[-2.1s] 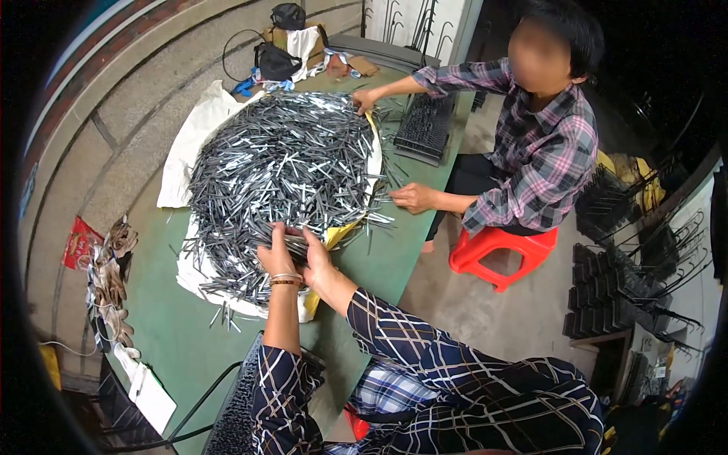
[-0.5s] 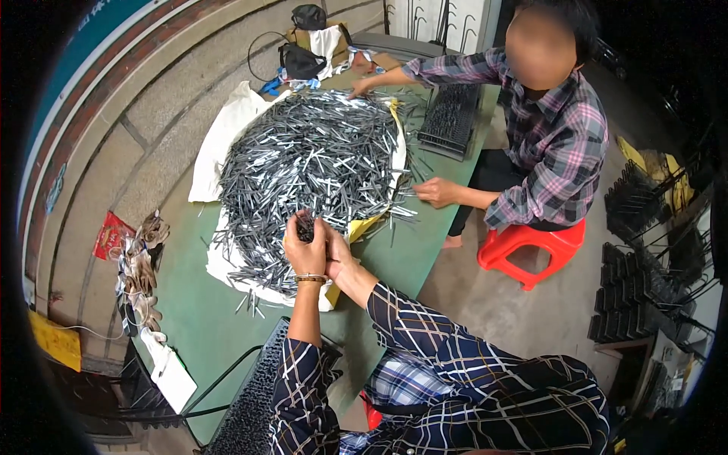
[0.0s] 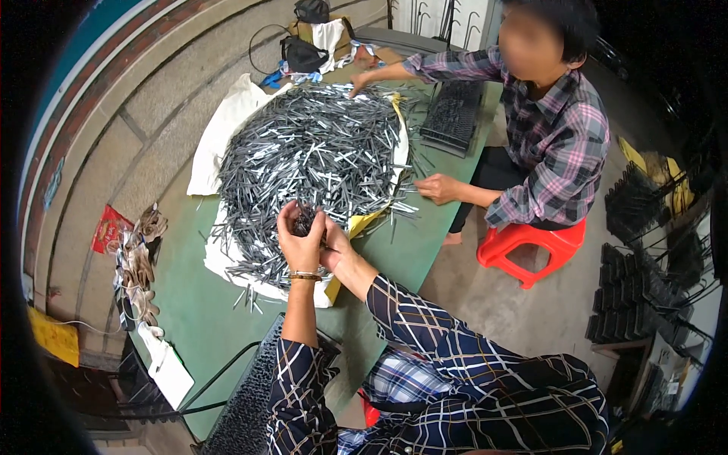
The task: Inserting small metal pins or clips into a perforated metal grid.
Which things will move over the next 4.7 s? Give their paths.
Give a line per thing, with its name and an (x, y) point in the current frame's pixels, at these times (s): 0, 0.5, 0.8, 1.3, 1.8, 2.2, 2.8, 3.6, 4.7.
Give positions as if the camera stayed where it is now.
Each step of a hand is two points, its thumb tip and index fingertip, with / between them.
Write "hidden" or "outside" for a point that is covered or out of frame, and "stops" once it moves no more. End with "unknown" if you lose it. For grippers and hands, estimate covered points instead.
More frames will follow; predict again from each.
bundle of silver metal pins: (304, 221) (295, 222) (304, 230) (286, 252) (310, 371) (330, 409) (329, 420) stops
left hand: (320, 216)/(295, 203) (304, 210)/(304, 210) (287, 217)/(294, 215) (265, 240)/(279, 235) (302, 347)/(313, 346) (319, 400)/(324, 395) (325, 414)/(323, 405) (322, 417)/(319, 407) (328, 414)/(328, 405)
right hand: (317, 210)/(305, 213) (307, 207)/(300, 210) (310, 202)/(295, 212) (295, 269)/(280, 264) (330, 388)/(322, 389) (276, 384)/(271, 379) (254, 393)/(251, 389) (260, 398)/(258, 394) (297, 409)/(299, 405)

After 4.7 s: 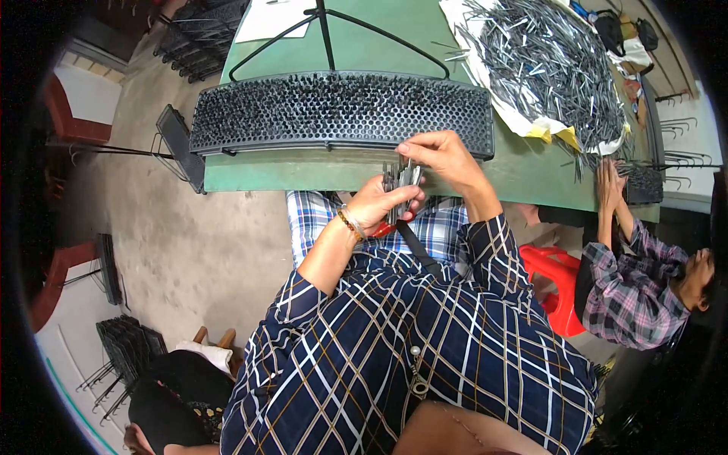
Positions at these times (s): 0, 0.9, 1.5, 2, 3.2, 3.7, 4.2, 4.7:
bundle of silver metal pins: (399, 190) (392, 173) (389, 176) (388, 180) (369, 181) (373, 189) (373, 187) (384, 188)
thin silver metal clip: (405, 163) (412, 134) (412, 139) (413, 133) (406, 161) hidden hidden hidden
left hand: (418, 188)/(421, 183) (410, 164)/(411, 161) (410, 174)/(416, 168) (403, 168)/(412, 162) (382, 166)/(386, 162) (386, 172)/(395, 173) (381, 169)/(386, 169) (401, 181)/(406, 178)
right hand: (403, 149)/(400, 152) (410, 107)/(408, 114) (411, 117)/(412, 128) (421, 106)/(419, 110) (422, 146)/(417, 145) (414, 154)/(418, 145) (395, 198)/(393, 180) (406, 163)/(401, 164)

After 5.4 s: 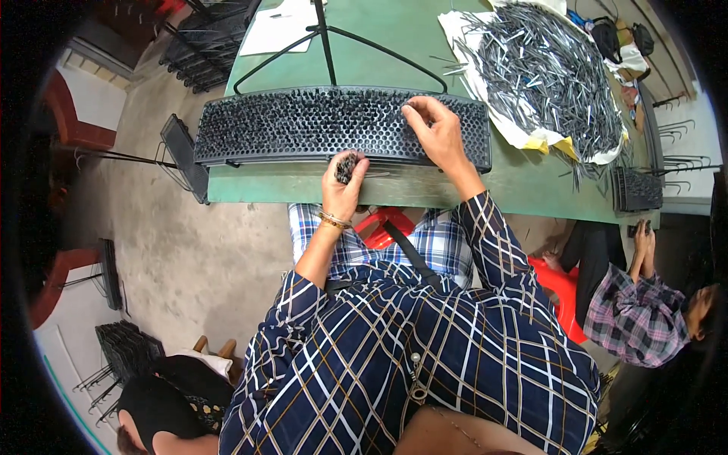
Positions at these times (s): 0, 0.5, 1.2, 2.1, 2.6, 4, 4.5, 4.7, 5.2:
bundle of silver metal pins: (346, 169) (346, 176) (376, 204) (371, 196) (366, 197) (376, 201) (374, 202) (375, 198) (367, 193)
thin silver metal clip: hidden hidden hidden (390, 182) (390, 175) (390, 115) (384, 118) hidden hidden
left hand: (364, 163)/(362, 159) (363, 171)/(359, 168) (390, 195)/(393, 192) (385, 187)/(390, 181) (380, 183)/(382, 181) (389, 191)/(393, 191) (387, 193)/(390, 193) (389, 187)/(392, 187) (383, 181)/(386, 176)
right hand: (408, 111)/(410, 106) (404, 115)/(407, 111) (402, 123)/(405, 114) (392, 167)/(388, 169) (393, 159)/(389, 158) (395, 118)/(397, 108) (390, 128)/(385, 118) (400, 122)/(394, 111) (382, 159)/(380, 158)

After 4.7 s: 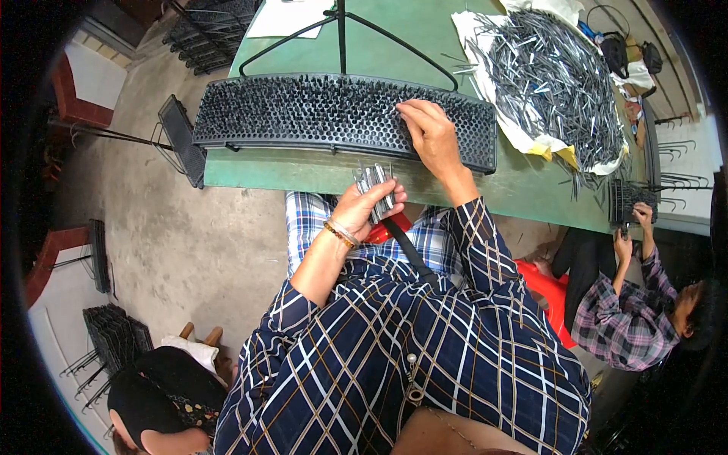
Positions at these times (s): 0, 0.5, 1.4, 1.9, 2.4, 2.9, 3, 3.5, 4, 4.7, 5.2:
bundle of silver metal pins: (377, 191) (369, 185) (366, 185) (374, 185) (371, 183) (362, 181) (362, 181) (368, 184) (364, 183) (377, 219) (379, 246)
left hand: (391, 182)/(394, 182) (386, 175)/(389, 170) (381, 176)/(383, 171) (388, 179)/(391, 172) (386, 178)/(389, 169) (379, 173)/(379, 166) (379, 174)/(379, 167) (386, 178)/(383, 174) (380, 175)/(378, 169) (392, 213)/(396, 209) (394, 242)/(397, 240)
right hand: (407, 116)/(403, 105) (387, 152)/(385, 152) (380, 127)/(382, 120) (398, 109)/(397, 101) (384, 112)/(386, 105) (391, 121)/(392, 114) (396, 123)/(396, 116) (390, 122)/(389, 114) (372, 158)/(373, 157) (371, 109)/(373, 100) (359, 123)/(361, 115)

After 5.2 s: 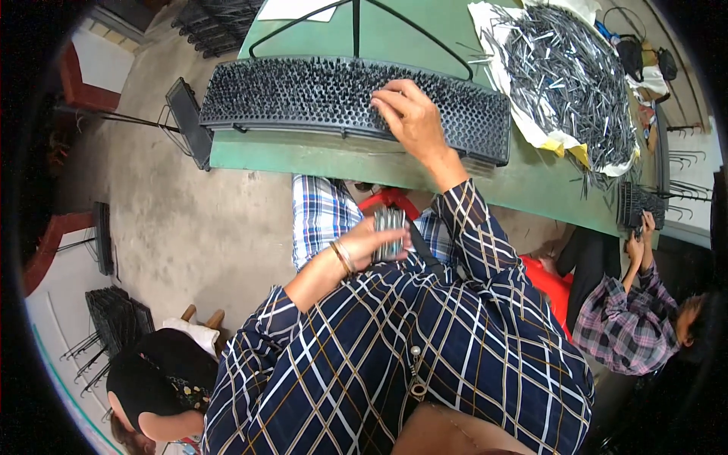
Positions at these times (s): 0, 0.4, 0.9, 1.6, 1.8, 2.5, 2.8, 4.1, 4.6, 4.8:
bundle of silver metal pins: (389, 233) (370, 185) (370, 176) (375, 184) (376, 184) (371, 179) stops
thin silver metal clip: hidden hidden (397, 149) (401, 97) (401, 96) hidden hidden hidden hidden hidden
left hand: (405, 230)/(408, 228) (383, 173)/(389, 172) (385, 165)/(391, 162) (389, 173)/(395, 172) (390, 174)/(396, 172) (385, 167)/(392, 164) (380, 164)/(386, 159) (380, 166)/(383, 163) unknown
right hand: (378, 105)/(380, 97) (384, 129)/(386, 124) (400, 135)/(400, 138) (406, 102)/(407, 95) (404, 102)/(405, 95) (392, 128)/(393, 125) (381, 145)/(382, 148) (366, 100)/(364, 91) (366, 107)/(365, 99) (365, 106)/(363, 97)

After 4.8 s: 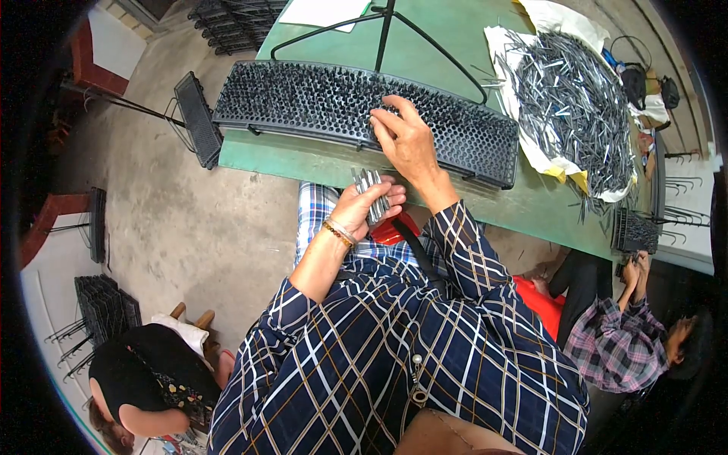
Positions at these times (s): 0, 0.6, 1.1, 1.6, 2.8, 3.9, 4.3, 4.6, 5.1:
thin silver metal clip: hidden hidden hidden (386, 164) (390, 115) (388, 120) (387, 121) hidden hidden
right hand: (377, 122)/(377, 113) (379, 126)/(380, 117) (385, 159)/(385, 161) (391, 154)/(388, 153) (395, 119)/(394, 114) (393, 124)/(395, 118) (394, 126)/(394, 120) (394, 125)/(395, 119) (402, 131)/(402, 123)

